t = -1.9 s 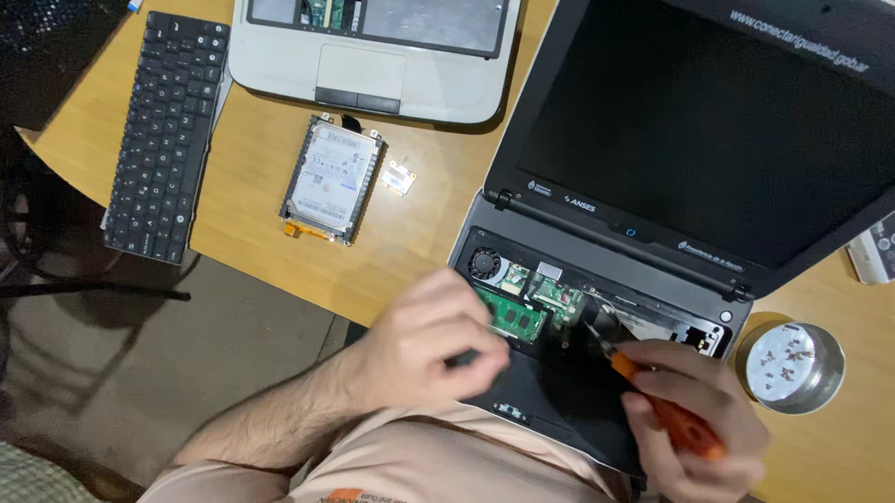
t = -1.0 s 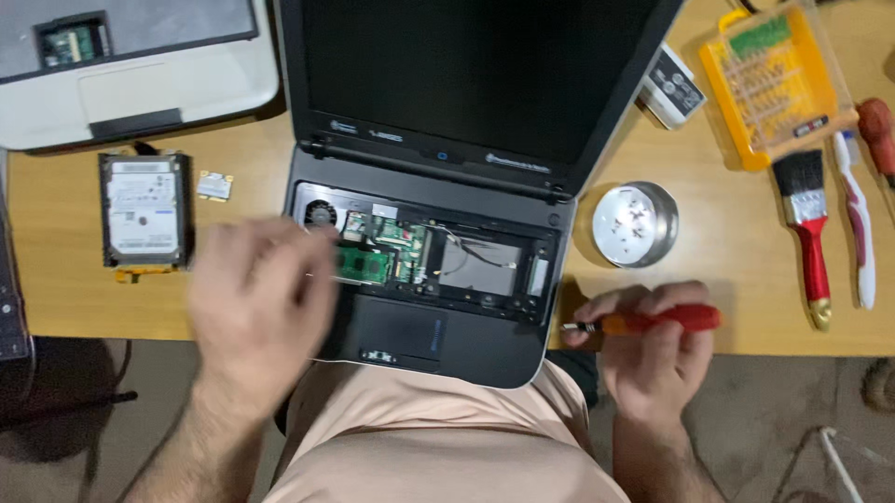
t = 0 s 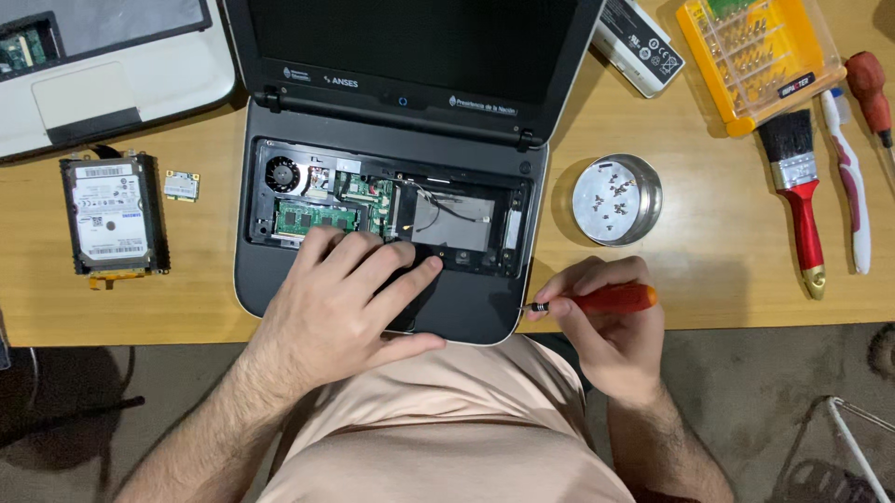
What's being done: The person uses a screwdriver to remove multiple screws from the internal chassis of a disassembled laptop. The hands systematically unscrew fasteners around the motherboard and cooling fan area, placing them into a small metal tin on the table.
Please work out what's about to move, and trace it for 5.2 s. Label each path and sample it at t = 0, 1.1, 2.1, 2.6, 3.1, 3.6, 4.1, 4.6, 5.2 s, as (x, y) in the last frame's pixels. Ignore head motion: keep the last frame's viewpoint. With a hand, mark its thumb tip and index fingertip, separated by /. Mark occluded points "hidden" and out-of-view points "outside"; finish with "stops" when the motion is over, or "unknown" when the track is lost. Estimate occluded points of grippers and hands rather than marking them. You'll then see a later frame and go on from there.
black laptop with exposed internals: (399, 140) (392, 129) (391, 127) (391, 126) (397, 132) (393, 149) (379, 174) stops
red and orange precision screwdriver: (594, 300) (576, 314) (613, 305) (620, 309) (673, 278) (672, 224) (627, 289) (592, 270) (589, 272)
small round metal screw tin: (617, 200) (617, 200) (617, 200) (617, 200) (617, 200) (638, 189) stops
left hand: (449, 341)/(429, 262) (501, 339)/(488, 257) (507, 334)/(490, 252) (506, 333)/(491, 252) (473, 352)/(471, 274) (459, 380)/(446, 296) (445, 361)/(390, 322) (478, 330)/(466, 248) (478, 327)/(465, 247)
right hand: (557, 301)/(581, 292) (530, 324)/(549, 306) (566, 311)/(593, 303) (578, 313)/(603, 308) (610, 266)/(663, 257) (604, 228)/(671, 199) (608, 283)/(605, 278) (552, 265)/(580, 255) (551, 264)/(578, 254)

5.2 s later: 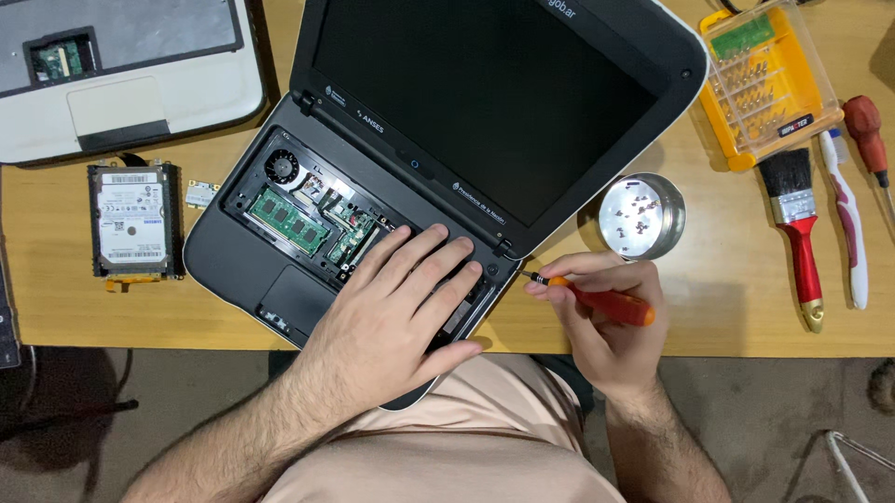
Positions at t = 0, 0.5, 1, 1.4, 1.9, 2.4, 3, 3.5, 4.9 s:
red and orange precision screwdriver: (594, 298) (593, 295) (590, 287) (564, 275) (597, 293) (594, 302) (588, 276) (584, 281) (571, 300)
left hand: (484, 346)/(475, 268) (483, 346)/(475, 267) (484, 345)/(474, 268) (482, 346)/(473, 269) (482, 348)/(474, 268) (483, 348)/(474, 267) (482, 347)/(473, 267) (482, 346)/(471, 271) (482, 346)/(464, 287)
right hand: (558, 287)/(584, 279) (555, 286)/(580, 275) (545, 290)/(569, 273) (523, 280)/(537, 273) (547, 291)/(574, 286) (550, 297)/(578, 301) (546, 288)/(589, 255) (539, 295)/(576, 270) (547, 300)/(561, 306)

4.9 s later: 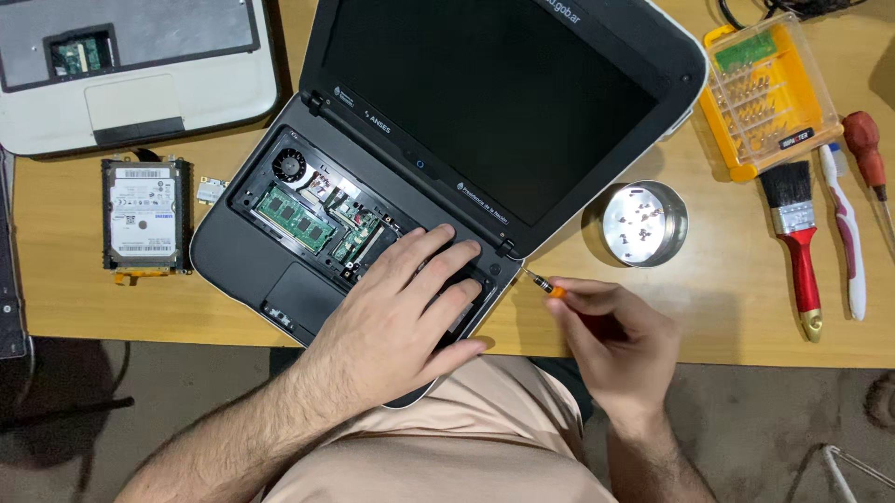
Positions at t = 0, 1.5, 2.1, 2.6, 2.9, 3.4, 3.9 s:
black laptop with exposed internals: (400, 193) (409, 165) stops
red and orange precision screwdriver: (576, 303) (608, 300) (604, 289) (601, 297) (598, 300) (578, 312) (569, 309)
left hand: (489, 346)/(472, 288) (476, 373)/(469, 303) (490, 371)/(481, 292) stops
right hand: (553, 303)/(566, 309) (569, 295)/(605, 278) (576, 285)/(598, 272) (570, 288)/(588, 285) (564, 293)/(582, 289) (535, 310)/(566, 295) (555, 316)/(570, 315)

